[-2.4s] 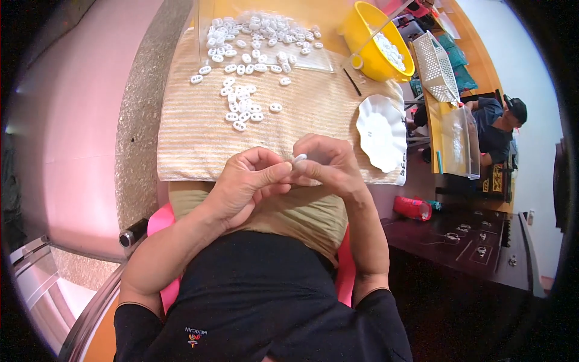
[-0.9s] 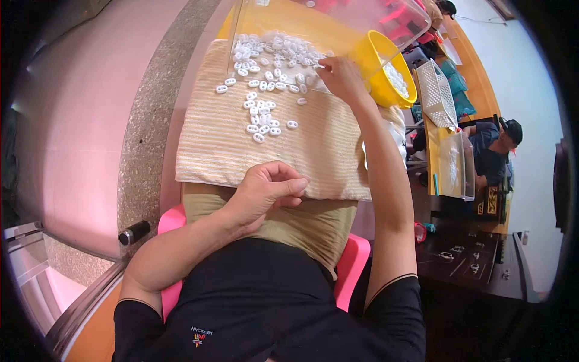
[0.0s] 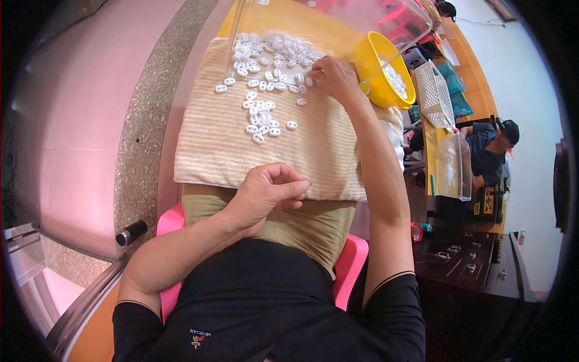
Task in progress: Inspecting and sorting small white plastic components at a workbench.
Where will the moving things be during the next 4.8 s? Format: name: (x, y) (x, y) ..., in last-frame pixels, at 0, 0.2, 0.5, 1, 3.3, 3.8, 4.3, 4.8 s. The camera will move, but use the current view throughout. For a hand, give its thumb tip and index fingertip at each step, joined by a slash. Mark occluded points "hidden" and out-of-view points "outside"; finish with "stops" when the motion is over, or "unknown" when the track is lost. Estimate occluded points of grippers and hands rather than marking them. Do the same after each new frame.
small white plastic insert: hidden hidden (326, 69) (301, 168) hidden (304, 190) (308, 190) (305, 186)
tiny metal spring: hidden hidden hidden (377, 160) (373, 159) (383, 159) (326, 180) (313, 186)
left hand: (304, 185)/(303, 183) (303, 184)/(301, 182) (302, 181)/(301, 179) (296, 169)/(296, 166) unknown
right hand: (318, 72)/(317, 69) (316, 73)/(316, 70) (327, 70)/(326, 65) (306, 166)/(305, 158) (376, 161)/(375, 157) (383, 166)/(382, 159) (327, 183)/(325, 175) (313, 187)/(313, 182)

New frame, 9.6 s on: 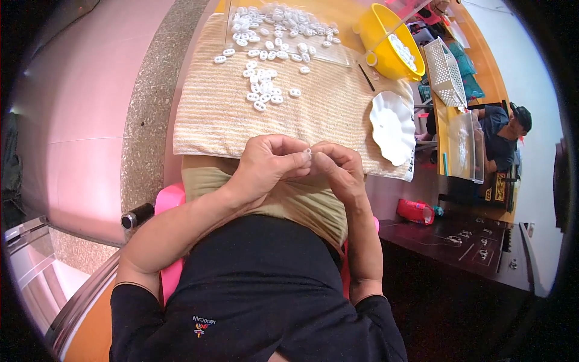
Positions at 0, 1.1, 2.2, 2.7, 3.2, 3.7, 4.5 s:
small white plastic insert: (308, 154) (306, 154) (305, 148) (304, 151) (302, 149) (299, 144) (297, 144)
white oval two-hole housing: (295, 92) (295, 92) (295, 92) (296, 99) (303, 105) (317, 105) (319, 106)
left hand: (307, 155)/(308, 150) (306, 156)/(307, 152) (303, 149)/(304, 144) (305, 152)/(305, 147) (301, 150)/(301, 145) (295, 147)/(297, 141) (294, 144)/(296, 139)
right hand: (318, 154)/(308, 154) (312, 153)/(307, 157) (309, 101)/(306, 95) (300, 103)/(302, 97) (307, 114)/(303, 102) (317, 116)/(314, 104) (319, 113)/(315, 104)

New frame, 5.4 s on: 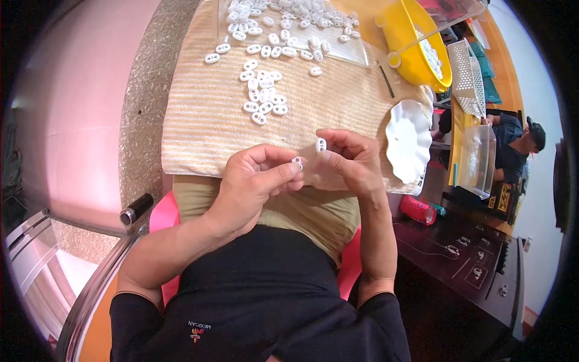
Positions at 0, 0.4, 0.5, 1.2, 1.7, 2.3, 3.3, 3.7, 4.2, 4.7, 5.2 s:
small white plastic insert: (298, 163) (296, 163) (296, 164) (297, 162) (297, 164) hidden (307, 166) (306, 173) hidden hidden hidden
white oval two-hole housing: (321, 145) (312, 156) (311, 156) (311, 158) (306, 161) (306, 163) (314, 167) (311, 174) (309, 176) (319, 182) (352, 164)
right hand: (321, 155)/(318, 134) (315, 165)/(309, 144) (316, 165)/(308, 145) (314, 166)/(308, 147) (309, 171)/(303, 151) (307, 173)/(302, 152) (315, 179)/(308, 155) (313, 190)/(308, 164) (309, 191)/(306, 167) (318, 194)/(315, 170) (351, 167)/(350, 158)

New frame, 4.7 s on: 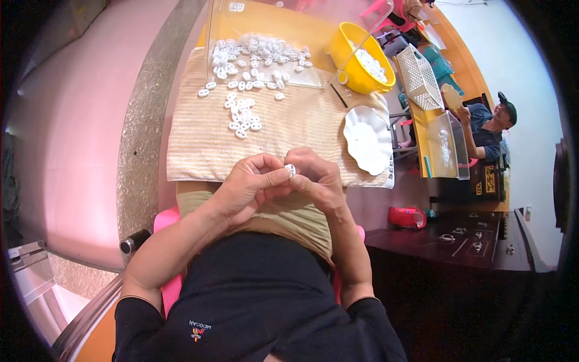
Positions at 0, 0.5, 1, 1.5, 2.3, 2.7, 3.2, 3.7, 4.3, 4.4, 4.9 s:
white oval two-hole housing: (290, 170) (317, 159) hidden hidden hidden hidden hidden hidden hidden hidden hidden
right hand: (292, 181)/(286, 162) (317, 161)/(315, 155) (392, 78)/(400, 70) (280, 119)/(278, 112) (266, 129)/(271, 122) (261, 112)/(258, 104) (275, 104)/(270, 97) (300, 65)/(301, 59) (292, 61)/(298, 60) (292, 60)/(298, 61) (301, 66)/(303, 69)

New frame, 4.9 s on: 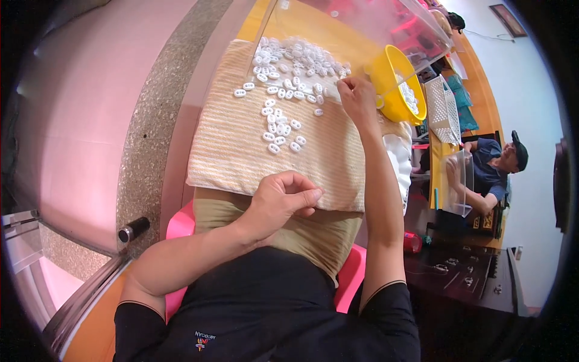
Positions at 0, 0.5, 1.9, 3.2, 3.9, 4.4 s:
small white plastic insert: (339, 83) (308, 169) (315, 188) (312, 190) (318, 190) (317, 192)
tiny metal spring: hidden (385, 168) (385, 168) (336, 184) (323, 189) (322, 190)
left hand: (318, 193)/(316, 192) (305, 170)/(305, 168) (312, 192)/(313, 182) (310, 192)/(310, 185) (313, 191)/(313, 188) (312, 195)/(312, 190)
right hand: (341, 83)/(341, 85) (312, 175)/(308, 174) (388, 168)/(389, 159) (336, 189)/(336, 183) (323, 191)/(326, 187) (322, 193)/(325, 188)

